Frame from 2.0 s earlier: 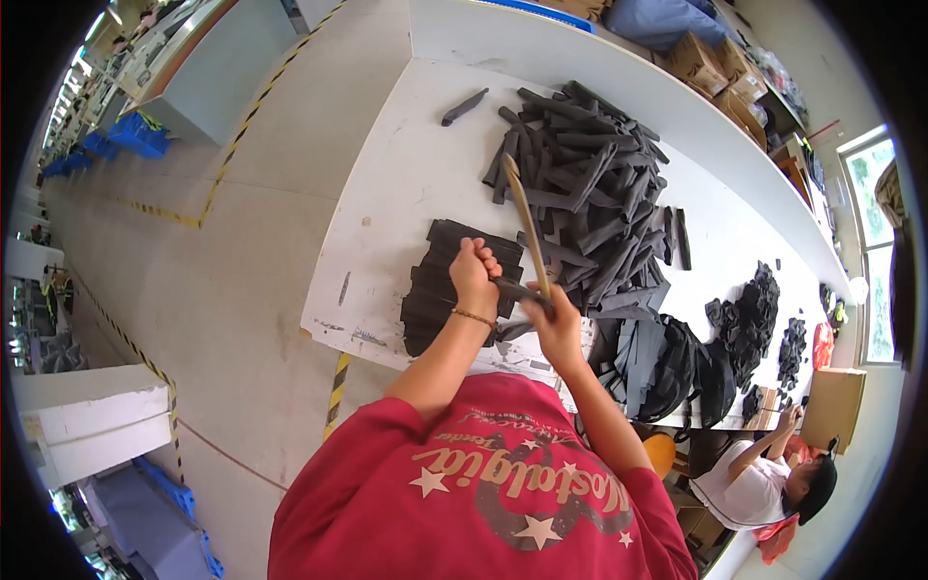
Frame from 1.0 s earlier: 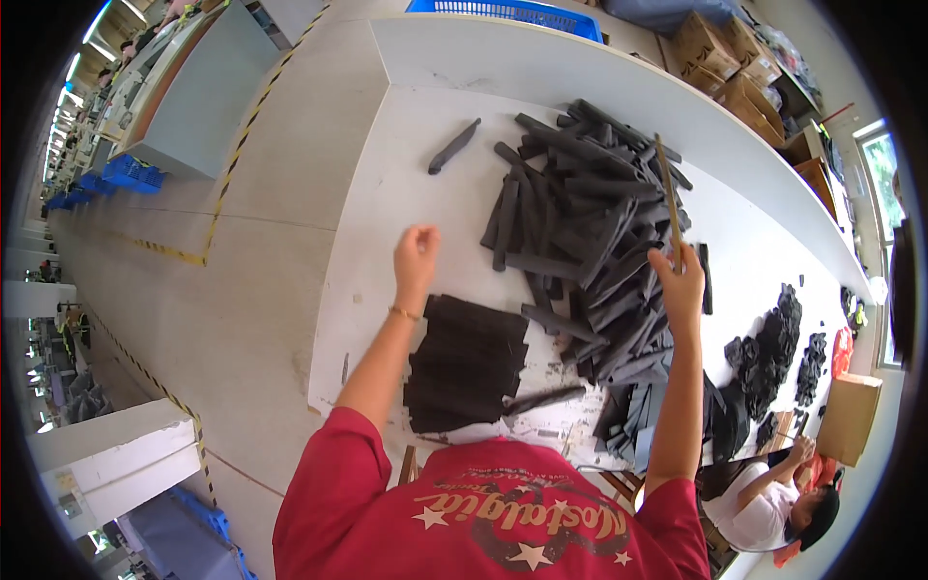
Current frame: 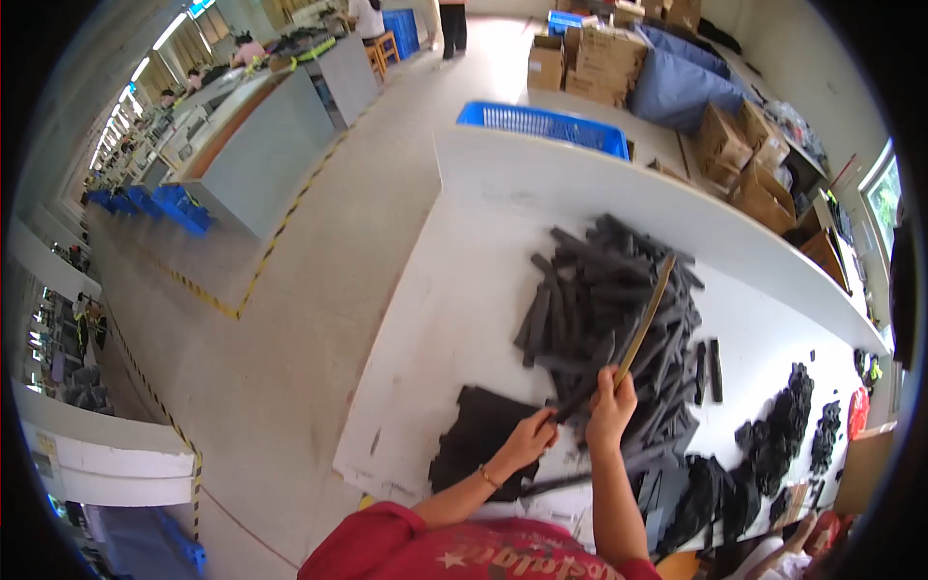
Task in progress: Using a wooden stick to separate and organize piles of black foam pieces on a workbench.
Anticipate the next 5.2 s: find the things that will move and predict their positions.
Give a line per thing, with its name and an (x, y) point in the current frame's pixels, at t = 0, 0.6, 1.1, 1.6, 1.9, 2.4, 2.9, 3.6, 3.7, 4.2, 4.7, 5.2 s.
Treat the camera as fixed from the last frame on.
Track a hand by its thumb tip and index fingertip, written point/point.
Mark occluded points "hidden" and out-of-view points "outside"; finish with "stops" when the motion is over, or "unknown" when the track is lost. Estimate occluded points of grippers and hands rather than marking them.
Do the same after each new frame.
wooden stick: (645, 319) (577, 433) (567, 496) (513, 450) (496, 440) (519, 474) (535, 483) (574, 399) (588, 390) (750, 332) (561, 477) (554, 476)
dark fabric sleeve: hidden hidden (488, 480) (507, 445) (495, 443) (505, 453) (513, 452) (538, 459) (548, 455) (654, 388) hidden hidden
left hand: (553, 423)/(559, 426) (481, 485)/(481, 480) (497, 478)/(496, 474) (500, 473)/(473, 454) (504, 448)/(511, 440) (495, 417)/(500, 417) (506, 427)/(524, 433) (493, 411)/(505, 420) (513, 416)/(517, 413) (549, 499)/(544, 513) (491, 473)/(488, 471) (492, 468)/(490, 465)
right hand: (607, 369)/(604, 376) (604, 474)/(602, 469) (605, 514)/(605, 507) (543, 493)/(537, 482) (523, 485)/(525, 472) (544, 510)/(539, 506) (554, 521)/(549, 521) (551, 470)/(560, 460) (565, 459)/(568, 454) (702, 367)/(695, 366) (611, 493)/(607, 483) (598, 489)/(596, 479)

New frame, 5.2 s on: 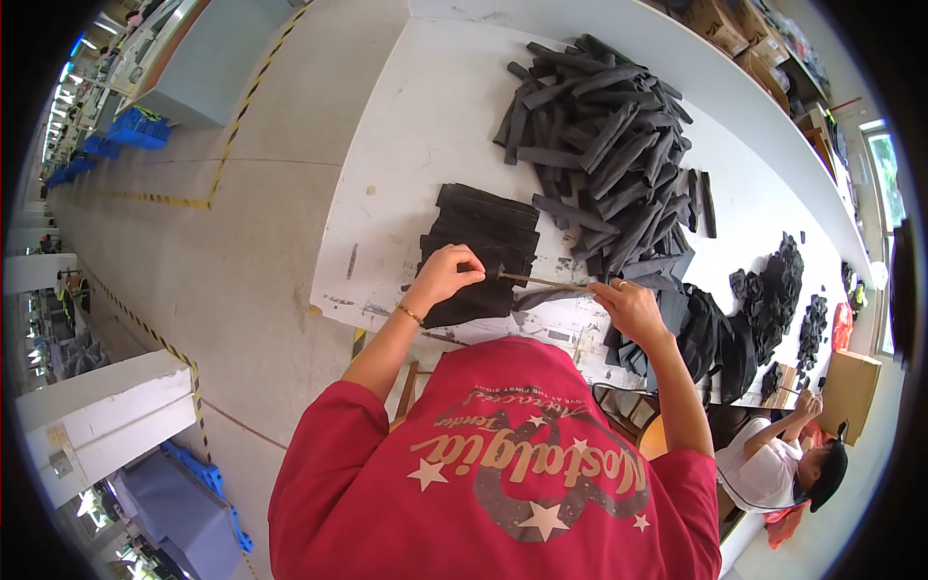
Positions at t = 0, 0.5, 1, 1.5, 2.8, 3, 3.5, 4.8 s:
wooden stick: (550, 283) (556, 280) (491, 260) (510, 281) (701, 128) (691, 110) (629, 149) hidden
dark fabric sleeve: (476, 271) (476, 268) (484, 255) (493, 260) (617, 243) (634, 234) (579, 232) hidden
left hand: (480, 276)/(478, 273) (479, 271)/(476, 268) (475, 237)/(467, 215) (472, 215)/(483, 221) (581, 286)/(584, 305) (546, 288)/(547, 290) (576, 201)/(578, 207) (534, 293)/(533, 287)
right hand: (600, 299)/(596, 288) (609, 299)/(606, 288) (532, 302)/(523, 292) (537, 319)/(531, 314) (646, 193)/(641, 208) (680, 178)/(671, 196) (589, 216)/(599, 222) (554, 302)/(550, 285)

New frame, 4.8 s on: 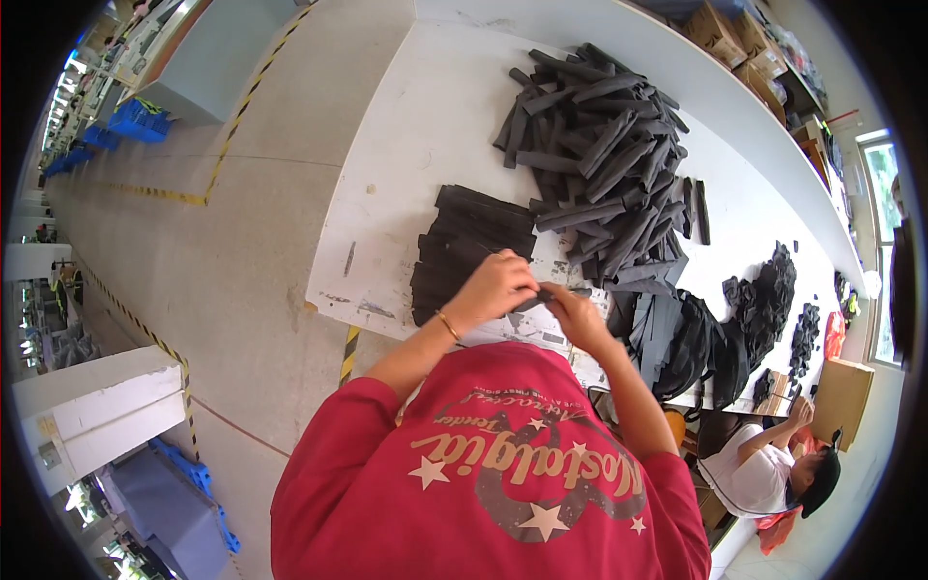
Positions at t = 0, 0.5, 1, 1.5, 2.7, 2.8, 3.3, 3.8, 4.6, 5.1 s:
wooden stick: hidden (490, 252) (529, 303) (516, 307) (727, 132) (701, 161) (550, 305) (487, 270) (511, 285) (532, 287)
dark fabric sleeve: (528, 299) (494, 262) (507, 276) (465, 240) (667, 180) (637, 178) stops
dark fabric sleeve: hidden hidden hidden hidden hidden hidden (472, 284) (486, 268) (499, 263) (509, 247)
left hand: (532, 295)/(531, 289) (483, 240)/(492, 239) (486, 219)/(497, 226) (440, 202)/(454, 212) (522, 314)/(518, 311) (499, 306)/(496, 301) (477, 290)/(476, 284) (463, 265)/(435, 238) (474, 218)/(480, 226) (466, 224)/(504, 230)
right hand: (551, 306)/(547, 289) (527, 304)/(526, 297) (565, 350)/(558, 350) (562, 367)/(563, 377) (703, 169)/(709, 174) (671, 209)/(676, 202) (602, 326)/(601, 317) (531, 311)/(521, 307) (534, 325)/(528, 317) (559, 336)/(554, 341)

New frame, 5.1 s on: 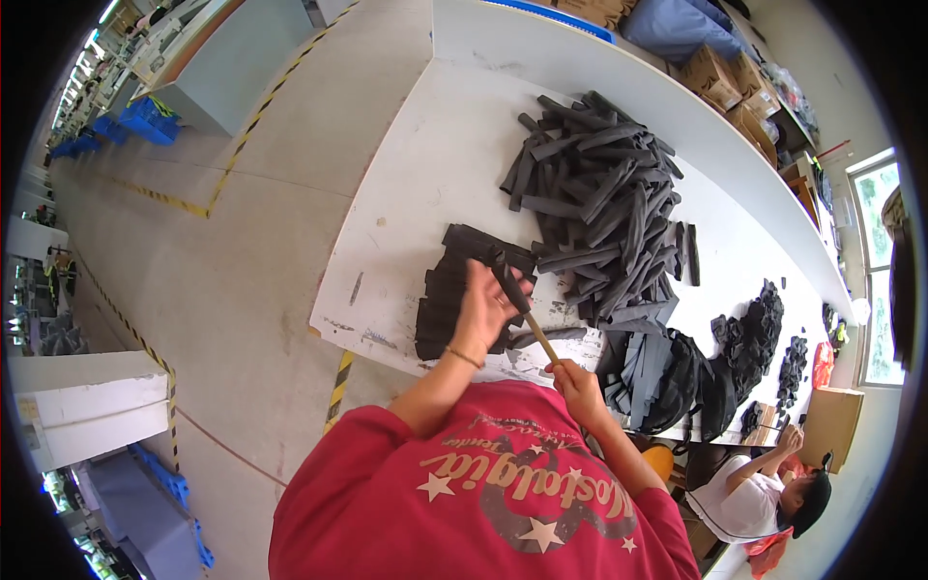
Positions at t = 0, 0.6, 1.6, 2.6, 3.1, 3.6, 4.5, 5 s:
wooden stick: (532, 323) (536, 253) (549, 235) (697, 173) (680, 238) (564, 325) (505, 317) (517, 331)
dark fabric sleeve: (510, 284) (518, 291) (547, 307) (607, 270) (656, 218) stops
dark fabric sleeve: hidden hidden hidden hidden hidden (488, 300) (490, 297) (485, 281)
left hand: (472, 261)/(507, 269) (469, 244)/(480, 255) (544, 310)/(543, 299) (565, 341)/(562, 351) (493, 317)/(494, 306) (489, 309)/(485, 303) (471, 254)/(483, 260) (453, 221)/(473, 230)
right hand: (557, 370)/(551, 374) (528, 335)/(544, 313) (547, 305)/(551, 303) (654, 213)/(648, 220) (673, 256)/(682, 244) (614, 353)/(611, 340) (526, 348)/(521, 343) (553, 384)/(548, 390)

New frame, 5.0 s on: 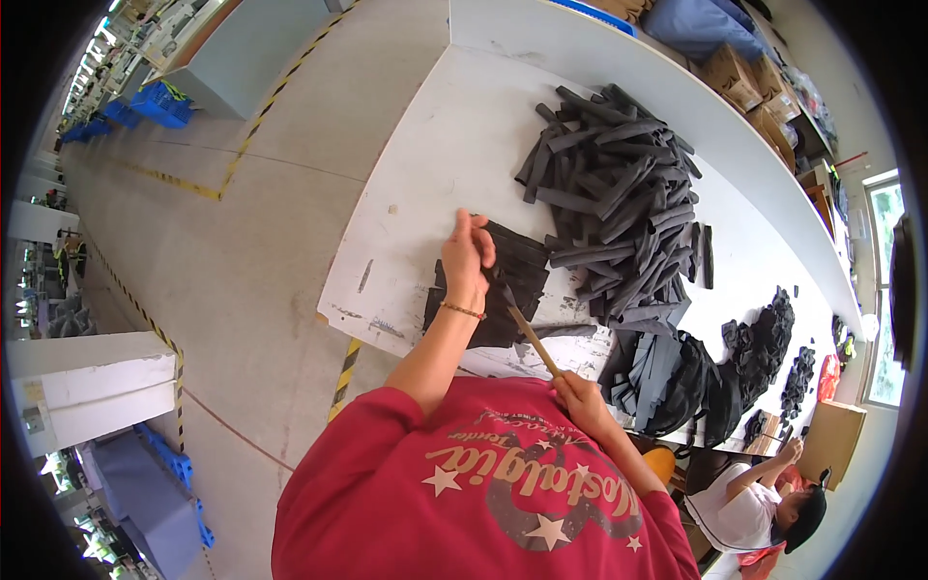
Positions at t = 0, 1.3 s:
wooden stick: (525, 328) (602, 206)
dark fabric sleeve: (494, 275) (590, 306)
left hand: (464, 213)/(485, 223) (572, 329)/(565, 345)
right hand: (558, 383)/(553, 388) (617, 278)/(621, 283)

